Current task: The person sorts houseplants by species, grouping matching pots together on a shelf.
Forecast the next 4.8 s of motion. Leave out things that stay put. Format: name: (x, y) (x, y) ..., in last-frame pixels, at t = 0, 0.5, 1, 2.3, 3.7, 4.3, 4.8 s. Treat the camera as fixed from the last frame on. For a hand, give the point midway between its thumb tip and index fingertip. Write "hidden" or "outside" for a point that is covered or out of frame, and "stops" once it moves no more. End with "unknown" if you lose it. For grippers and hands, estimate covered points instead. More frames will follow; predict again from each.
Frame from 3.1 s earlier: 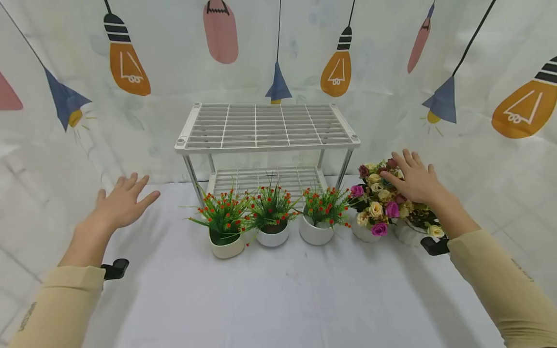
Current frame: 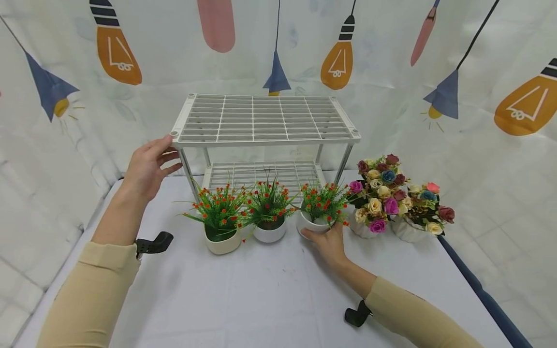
red-flowered grass in ribbed white pot: (319, 215) (320, 216) (330, 210) (301, 100) (206, 84) stops
right hand: (307, 219) (309, 220) (313, 218) (287, 110) (201, 89) (214, 96) (253, 134)

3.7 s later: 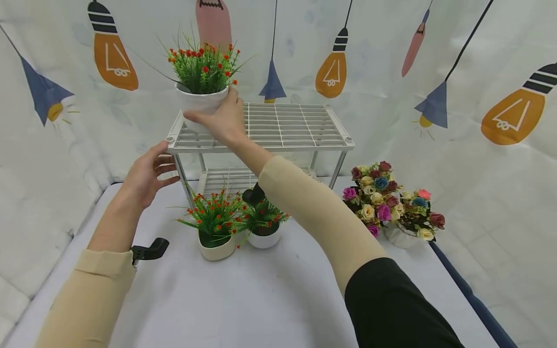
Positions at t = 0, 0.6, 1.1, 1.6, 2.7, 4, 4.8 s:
red-flowered grass in round white pot: (264, 224) (264, 224) (264, 224) (264, 224) (264, 222) (283, 215) (300, 192)
right hand: (198, 95) (210, 102) (249, 140) (280, 189) (264, 231) (277, 224) (298, 200)

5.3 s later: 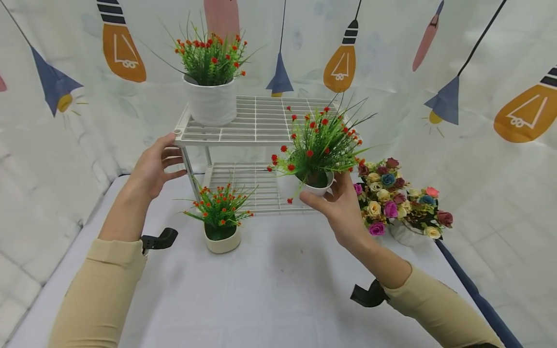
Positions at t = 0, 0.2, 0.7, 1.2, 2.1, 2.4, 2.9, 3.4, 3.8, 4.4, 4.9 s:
red-flowered grass in round white pot: (312, 170) (309, 157) (303, 109) (287, 94) (272, 89) stops
right hand: (309, 175) (308, 162) (301, 122) (287, 102) (277, 99) (270, 146) (258, 205) (232, 234) (220, 233) stops

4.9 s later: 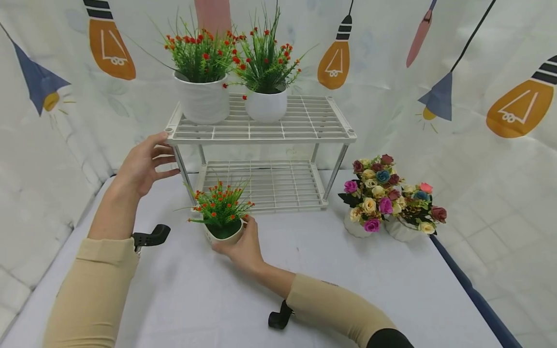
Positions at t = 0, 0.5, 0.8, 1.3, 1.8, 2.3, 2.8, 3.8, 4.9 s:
red-flowered grass in cream lettered pot: (224, 221) (227, 222) (234, 221) (253, 216) (280, 194) (319, 154) (336, 113) (319, 87) (318, 90)
right hand: (217, 230) (222, 230) (231, 230) (250, 226) (279, 205) (317, 167) (335, 123) (314, 92) (355, 154)

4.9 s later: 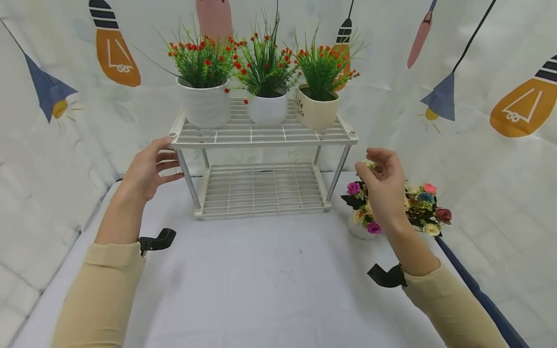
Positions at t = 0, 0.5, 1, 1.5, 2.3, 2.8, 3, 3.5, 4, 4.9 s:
magenta and cream roses in white pot: (363, 215) (363, 215) (363, 215) (363, 215) (369, 211) (369, 212) (370, 212) (360, 211) (338, 203) (296, 181)
right hand: (355, 155) (379, 190) (399, 210) (385, 229) (368, 220) (369, 218) (369, 219) (357, 221) (329, 212) (289, 188)

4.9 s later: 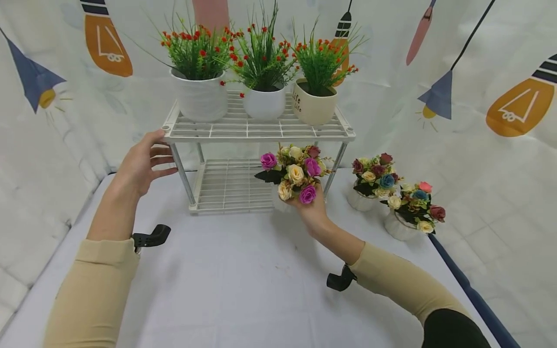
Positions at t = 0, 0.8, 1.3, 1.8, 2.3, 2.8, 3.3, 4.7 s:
magenta and cream roses in white pot: (292, 178) (262, 170) (239, 172) (217, 175) stops
right hand: (286, 184) (257, 172) unknown

